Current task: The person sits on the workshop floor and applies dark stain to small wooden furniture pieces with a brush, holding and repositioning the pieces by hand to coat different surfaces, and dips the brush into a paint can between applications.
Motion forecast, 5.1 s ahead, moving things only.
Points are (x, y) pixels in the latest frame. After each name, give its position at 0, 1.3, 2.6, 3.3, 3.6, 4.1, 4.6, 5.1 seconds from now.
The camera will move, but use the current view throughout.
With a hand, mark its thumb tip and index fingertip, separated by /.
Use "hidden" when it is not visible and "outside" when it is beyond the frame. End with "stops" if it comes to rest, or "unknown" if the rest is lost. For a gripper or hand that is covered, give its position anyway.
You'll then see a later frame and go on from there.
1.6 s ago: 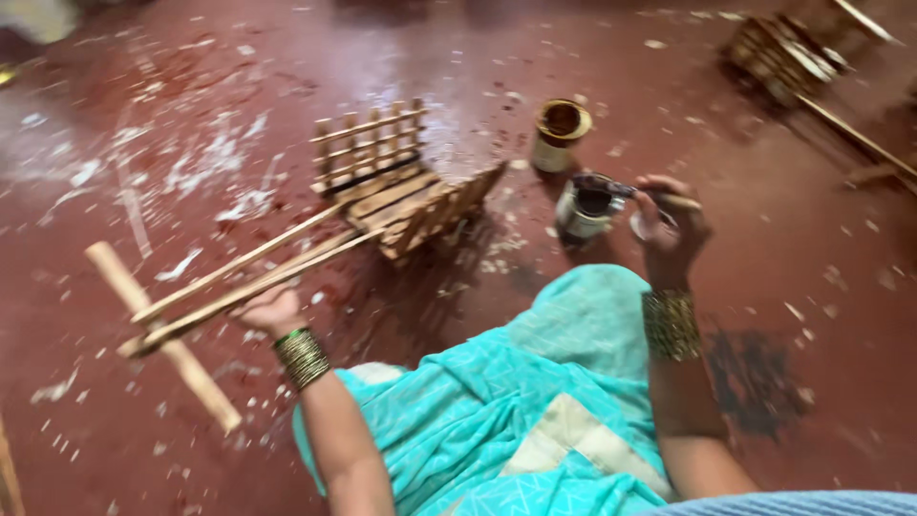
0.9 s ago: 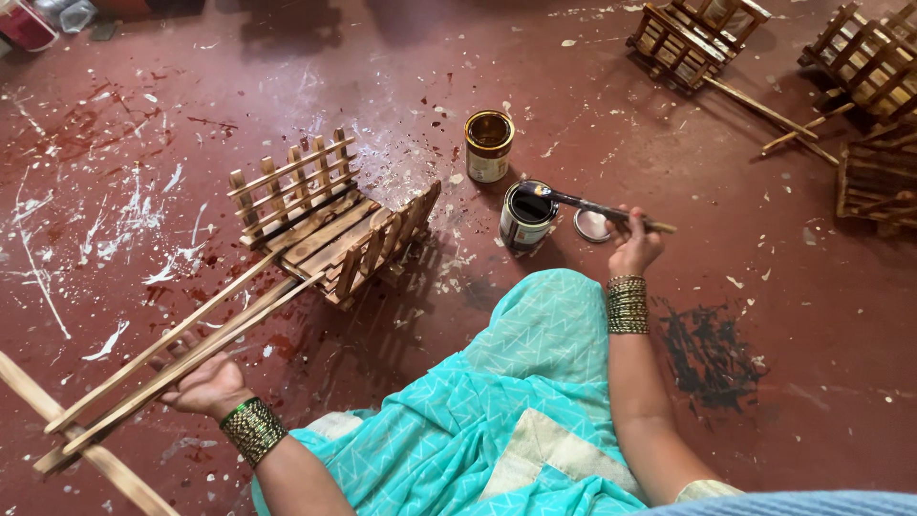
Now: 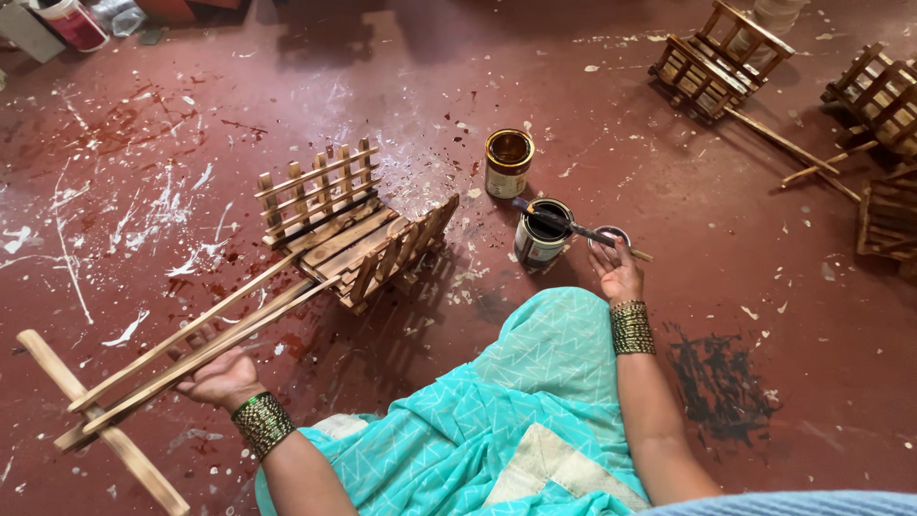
miniature wooden bullock cart: (341, 247) (353, 233) (359, 226) stops
left hand: (156, 374)/(160, 340) (229, 334)/(211, 311) outside (220, 395)/(227, 398) (234, 360)/(233, 352) outside outside outside
right hand: (621, 226)/(611, 223) (258, 292)/(266, 286) (290, 288)/(290, 280) (292, 288)/(295, 280) (293, 288)/(293, 279) (302, 298)/(302, 287) stops

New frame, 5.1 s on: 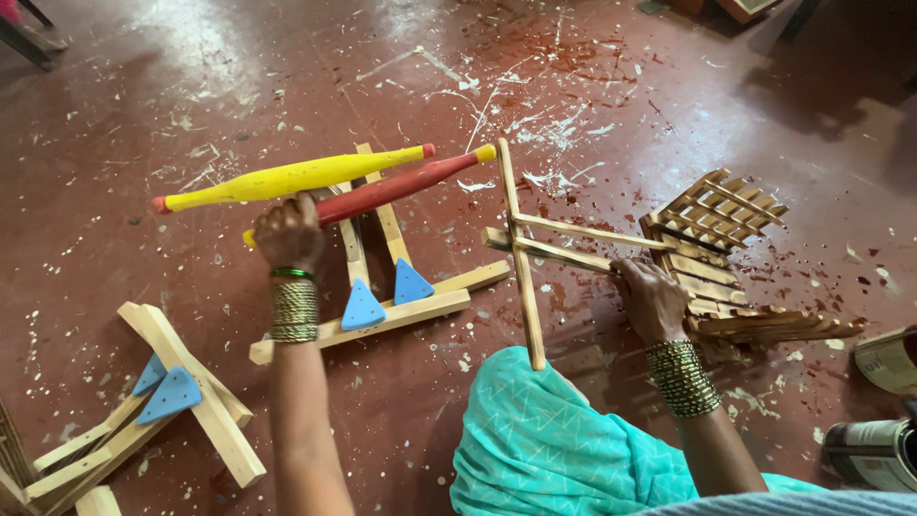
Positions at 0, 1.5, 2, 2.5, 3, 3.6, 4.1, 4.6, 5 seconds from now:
miniature wooden bullock cart: (695, 269) (671, 272) stops
nested wooden walker frames with red and yellow handles: (355, 232) (406, 188) (417, 202) (396, 181) stops
left hand: (304, 190)/(302, 201) (458, 164)/(439, 158) (423, 190)/(396, 169) (362, 294)/(359, 283) (338, 345)/(339, 332) (319, 363)/(322, 350) (341, 328)/(343, 318) (447, 266)/(451, 254) (478, 277)/(485, 268)
right hand: (610, 274)/(615, 266) (564, 289)/(562, 280) (833, 428)/(835, 417) outside outside outside outside outside outside

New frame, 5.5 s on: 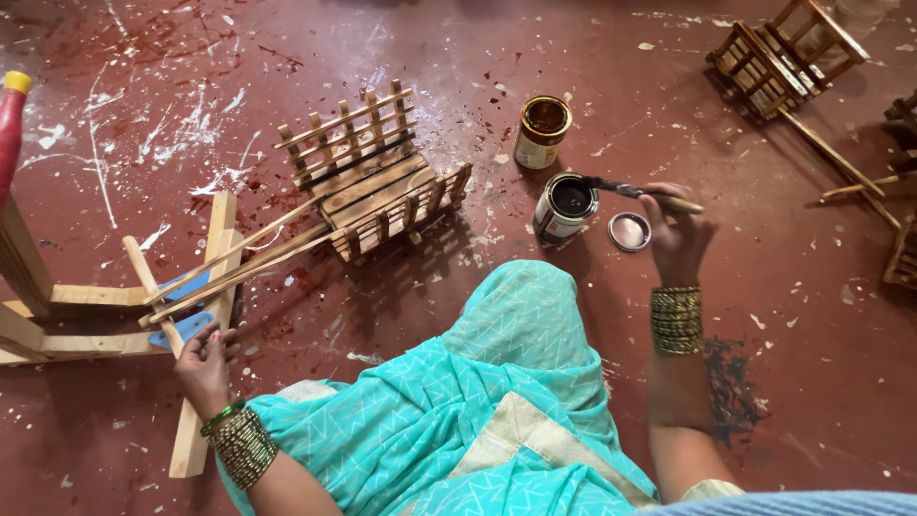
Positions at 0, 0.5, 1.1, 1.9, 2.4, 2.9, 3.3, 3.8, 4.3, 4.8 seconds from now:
paintbrush: (640, 193) (639, 206) (650, 217) (662, 228) (667, 222) (641, 187) (447, 137) (386, 137) (403, 140) (380, 134)
left hand: (216, 332)/(218, 322) (156, 345)/(202, 300) (146, 359)/(188, 313) (153, 364)/(182, 327) (152, 374)/(174, 344) (158, 315)/(181, 292) (232, 270)/(251, 274) (223, 278)/(248, 275) (229, 275)/(247, 268) (236, 267)/(250, 267)
right hand: (643, 196)/(651, 189) (648, 213)/(655, 206) (655, 226)/(662, 216) (686, 230)/(686, 230) (697, 233)/(698, 233) (674, 199)/(673, 199) (495, 144)/(493, 139) (426, 137)/(424, 130) (438, 138)/(436, 132) (414, 131)/(412, 125)

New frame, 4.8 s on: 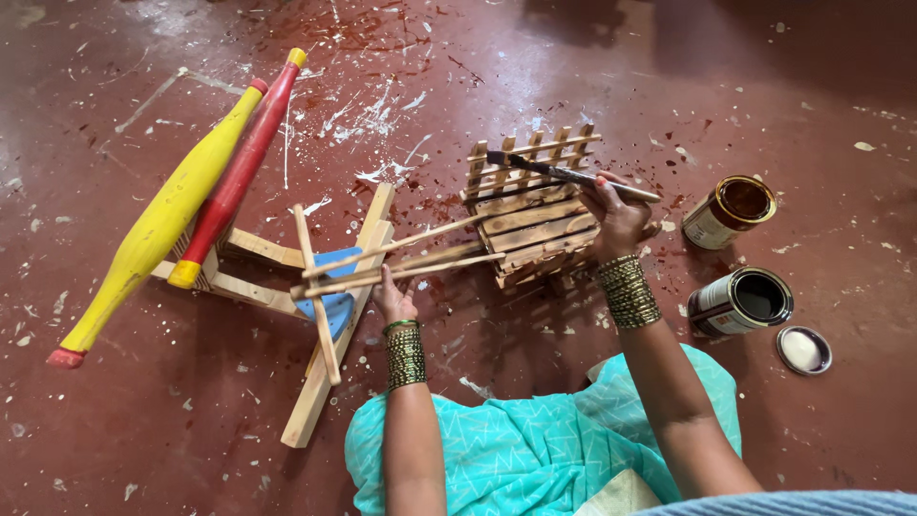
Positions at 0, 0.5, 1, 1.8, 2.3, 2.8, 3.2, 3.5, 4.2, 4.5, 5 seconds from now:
miniature wooden bullock cart: (523, 226) (519, 228) (506, 233) stops
paintbrush: (573, 176) (613, 184) (638, 206) (665, 266) (617, 251) (597, 231) (642, 196) (619, 205) (642, 204) (679, 186) (676, 195)
left hand: (378, 257)/(387, 259) (365, 266)/(386, 267) (335, 275)/(348, 274) (342, 269)/(342, 268) stops
right hand: (604, 180)/(603, 173) (647, 191)/(646, 184) (681, 215)/(678, 205) (709, 265)/(703, 260) (656, 243)/(651, 237) (627, 216)/(623, 210) (663, 182)/(658, 175) (643, 186)/(639, 182) (667, 188)/(663, 183) (699, 170)/(705, 159) (702, 176)/(711, 163)

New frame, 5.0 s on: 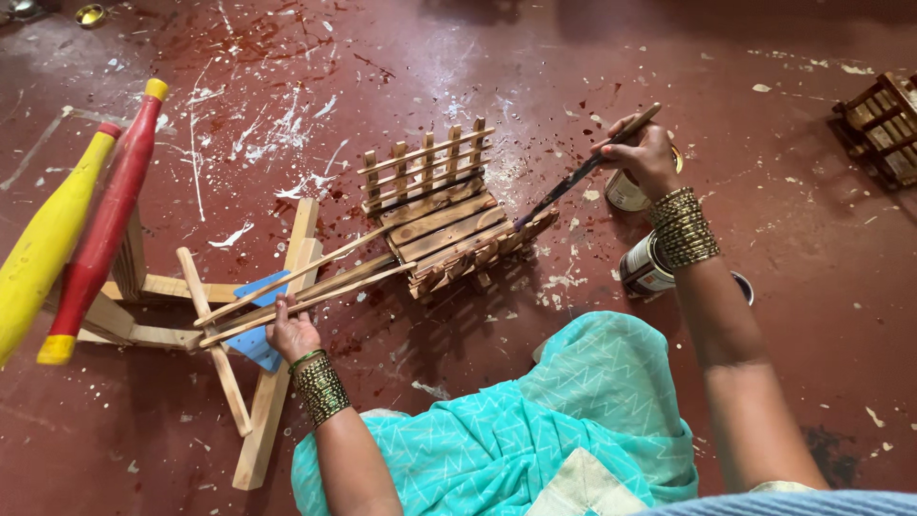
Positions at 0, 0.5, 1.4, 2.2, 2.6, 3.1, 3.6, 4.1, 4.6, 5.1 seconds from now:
paintbrush: (587, 166) (592, 164) (593, 213) (623, 217) (622, 226) (634, 221) (609, 260) (590, 250) (621, 250) (570, 265)
right hand: (608, 144)/(613, 130) (614, 145)/(621, 131) (612, 214)/(625, 198) (637, 224)/(653, 210) (642, 232)/(656, 219) (647, 230)/(663, 217) (616, 276)/(631, 271) (593, 258)/(604, 252) (628, 264)/(643, 258) (576, 271)/(587, 265)

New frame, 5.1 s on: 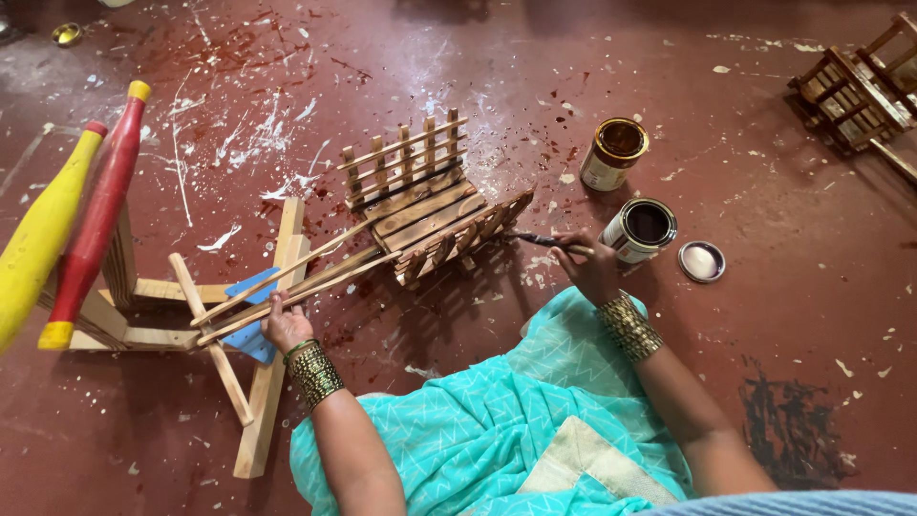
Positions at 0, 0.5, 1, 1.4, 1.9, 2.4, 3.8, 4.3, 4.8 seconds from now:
paintbrush: (549, 242) (524, 306) (491, 310) (488, 302) (425, 323) (428, 316) (472, 316) (470, 313) (468, 322)
right hand: (555, 248)/(564, 241) (535, 324)/(544, 316) (503, 330)/(500, 319) (497, 321)/(497, 309) (438, 359)/(426, 347) (433, 348)/(422, 338) (479, 346)/(473, 336) (480, 344)/(470, 332) (480, 350)/(473, 339)

